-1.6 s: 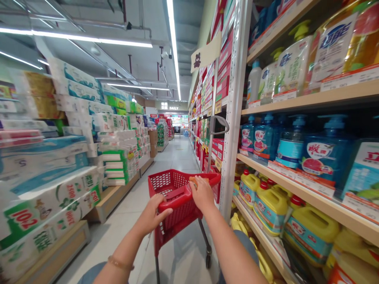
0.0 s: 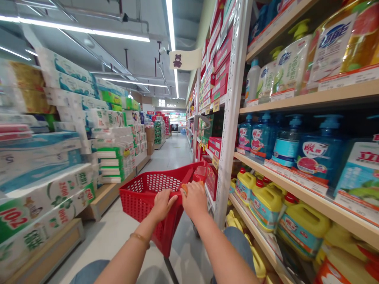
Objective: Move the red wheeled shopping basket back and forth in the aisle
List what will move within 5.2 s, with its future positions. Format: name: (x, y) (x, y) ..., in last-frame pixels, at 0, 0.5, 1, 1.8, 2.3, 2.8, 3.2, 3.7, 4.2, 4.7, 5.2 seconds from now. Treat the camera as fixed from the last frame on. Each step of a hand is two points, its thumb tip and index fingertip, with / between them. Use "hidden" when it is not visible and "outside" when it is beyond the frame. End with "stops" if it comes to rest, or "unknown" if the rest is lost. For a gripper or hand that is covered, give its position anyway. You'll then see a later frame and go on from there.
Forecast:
red wheeled shopping basket with flag: (165, 204) (164, 207) (168, 212) (174, 209) (178, 206) (180, 203) (180, 201) (178, 199) (182, 198) (180, 196) (179, 196)
small orange cloth: (185, 189) (192, 188) (195, 191) (184, 198) (179, 202) (174, 208) (177, 210) (175, 218) (189, 215) (184, 216) (189, 217)
left hand: (176, 196)/(174, 194) (173, 199)/(172, 201) (165, 206)/(161, 213) (153, 213)/(148, 222) (152, 217)/(148, 227) (157, 225)/(155, 233) (165, 230)/(162, 237) (170, 232)/(165, 234) (174, 222)/(170, 225) (176, 221)/(175, 225) (182, 226)/(180, 228)
right hand: (183, 190)/(185, 184) (190, 190)/(191, 187) (191, 193)/(192, 188) (181, 201)/(182, 194) (176, 206)/(177, 197) (173, 211)/(172, 203) (176, 212)/(174, 205) (172, 222)/(171, 216) (187, 221)/(185, 211) (181, 223)/(181, 211) (185, 223)/(187, 211)

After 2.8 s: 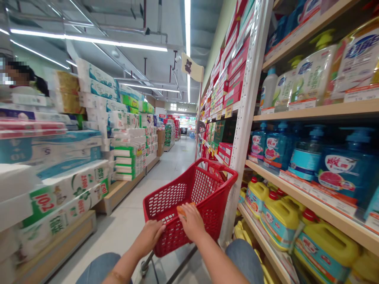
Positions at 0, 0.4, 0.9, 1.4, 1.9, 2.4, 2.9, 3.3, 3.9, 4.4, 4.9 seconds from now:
red wheeled shopping basket with flag: (188, 206) (189, 204) (187, 202) (191, 201) (189, 199) (188, 199) (186, 198) (182, 199) (176, 199) (172, 203) (167, 207)
small orange cloth: (183, 210) (185, 213) (184, 220) (197, 219) (192, 219) (196, 221) (199, 220) (207, 214) (203, 216) (207, 213) (210, 214)
left hand: (166, 225)/(163, 233) (174, 231)/(169, 238) (178, 233)/(173, 235) (182, 224)/(177, 226) (184, 224)/(183, 227) (190, 229)/(188, 231) (193, 229)/(191, 230) (193, 228)/(188, 223) (191, 215)/(188, 213) (184, 209)/(181, 209) (179, 208)/(173, 209)
right hand: (181, 213)/(181, 205) (184, 215)/(183, 207) (181, 224)/(179, 218) (195, 225)/(193, 215) (189, 226)/(189, 214) (193, 227)/(194, 215) (196, 225)/(198, 214) (204, 218)/(205, 210) (200, 219)/(202, 210) (204, 217)/(206, 208) (209, 215)/(212, 207)

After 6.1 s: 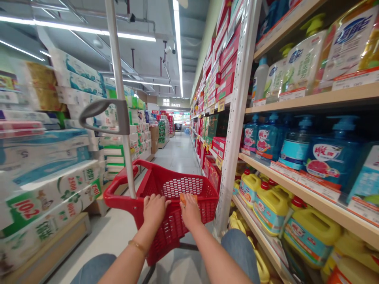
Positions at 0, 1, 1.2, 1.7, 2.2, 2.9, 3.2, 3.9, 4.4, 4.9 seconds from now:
red wheeled shopping basket with flag: (166, 207) (169, 205) (169, 204) (174, 202) (175, 201) (172, 196) (169, 195) (167, 197) (173, 199) (180, 200)
small orange cloth: (185, 200) (174, 196) (189, 195) (178, 192) (179, 190) (179, 193) (179, 189) (174, 192) (170, 190) (175, 186)
left hand: (169, 200)/(165, 204) (147, 199)/(138, 199) (147, 200)/(137, 198) (153, 201)/(145, 199) (161, 204)/(154, 200) (169, 206)/(168, 193) (173, 202)/(172, 193) (160, 189)/(157, 184) (158, 187)/(159, 188) (166, 189)/(163, 196)
right hand: (182, 202)/(184, 193) (173, 201)/(175, 191) (186, 197)/(188, 189) (177, 196)/(177, 187) (178, 194)/(178, 185) (179, 198)/(178, 187) (177, 192)/(177, 183) (167, 198)/(169, 185) (162, 197)/(165, 182) (167, 191)/(172, 180)

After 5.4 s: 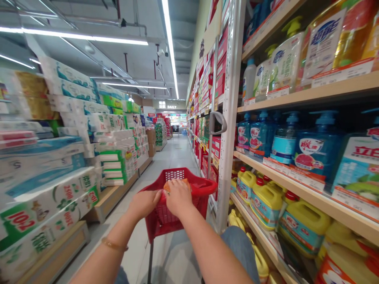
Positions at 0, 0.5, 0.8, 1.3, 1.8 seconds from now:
small orange cloth: (174, 185) (174, 186) (184, 183) (182, 187) (178, 191)
left hand: (160, 192)/(156, 201) (161, 199)/(152, 205) (164, 202)/(158, 206) (167, 196)/(167, 205) (167, 196)/(171, 196)
right hand: (166, 190)/(170, 181) (166, 190)/(169, 182) (180, 187)/(181, 179) (179, 192)/(179, 183) (179, 193)/(177, 187)

